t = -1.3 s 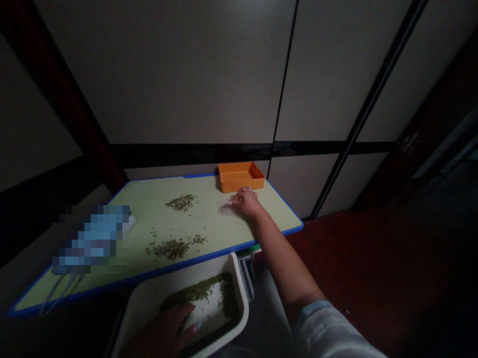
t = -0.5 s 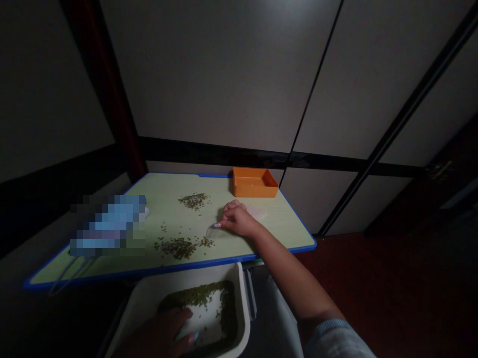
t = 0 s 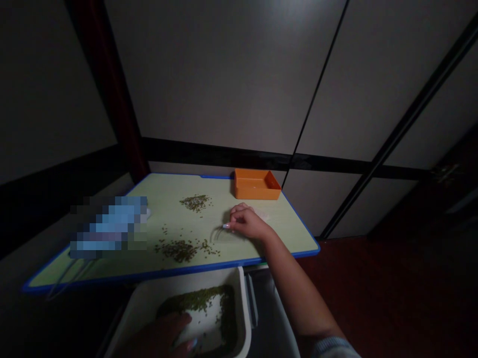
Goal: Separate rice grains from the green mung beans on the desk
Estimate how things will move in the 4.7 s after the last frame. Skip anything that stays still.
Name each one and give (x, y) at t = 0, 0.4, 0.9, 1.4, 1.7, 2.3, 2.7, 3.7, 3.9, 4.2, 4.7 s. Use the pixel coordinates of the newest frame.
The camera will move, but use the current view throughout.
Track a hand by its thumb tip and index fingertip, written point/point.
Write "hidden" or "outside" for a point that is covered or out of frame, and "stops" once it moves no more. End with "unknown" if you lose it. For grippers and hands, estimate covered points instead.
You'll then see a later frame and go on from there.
clear plastic scraper: (226, 234) (233, 238) (232, 245) (233, 252) (231, 253) (234, 238) (233, 241) (232, 245) (233, 248) stops
right hand: (223, 230)/(232, 232) (227, 234)/(237, 234) (225, 241)/(236, 238) (223, 247)/(237, 243) (224, 250)/(236, 250) (227, 232)/(238, 236) (226, 236)/(237, 239) (224, 240)/(236, 241) (222, 243)/(236, 243) stops

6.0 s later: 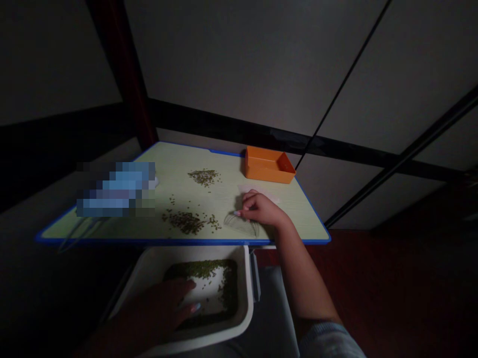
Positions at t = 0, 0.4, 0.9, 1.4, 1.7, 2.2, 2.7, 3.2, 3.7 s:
right hand: (232, 216)/(247, 222) (229, 216)/(246, 223) (229, 217)/(246, 222) (227, 220)/(243, 224) (227, 222)/(242, 226) (224, 224)/(244, 226) (223, 220)/(241, 224) (228, 217)/(245, 222) (231, 215)/(246, 222)

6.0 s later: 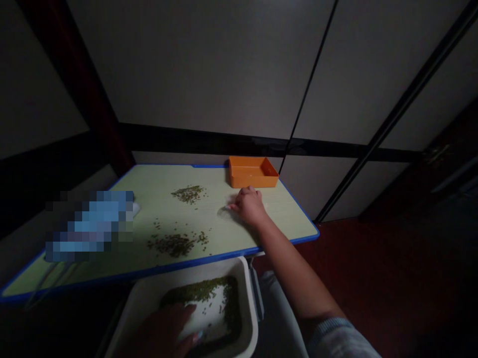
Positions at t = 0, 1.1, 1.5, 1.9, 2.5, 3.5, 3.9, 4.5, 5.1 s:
clear plastic scraper: (230, 212) (227, 236) (230, 239) (228, 234) (229, 240) (227, 236) (228, 236) (226, 238) (224, 241)
right hand: (228, 207)/(234, 208) (220, 232)/(231, 228) (222, 235)/(234, 232) (222, 230)/(234, 229) (221, 236)/(233, 232) (219, 232)/(233, 231) (222, 232)/(234, 231) (220, 233)/(231, 232) (216, 238)/(231, 234)

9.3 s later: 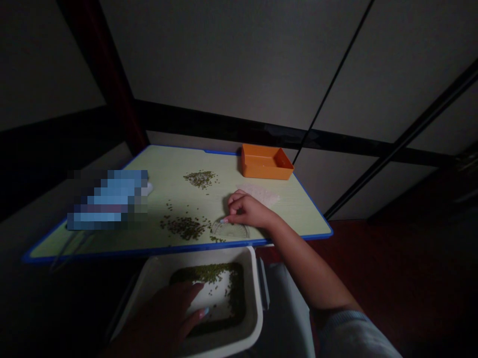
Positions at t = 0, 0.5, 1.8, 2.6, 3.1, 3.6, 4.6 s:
clear plastic scraper: (229, 229) (225, 228) (225, 232) (235, 215) (239, 221) (238, 221) (231, 222)
right hand: (223, 224)/(235, 222) (216, 224)/(231, 220) (214, 227)/(228, 224) (232, 209)/(241, 213) (233, 215)/(244, 217) (231, 216)/(243, 218) (225, 218)/(236, 220)

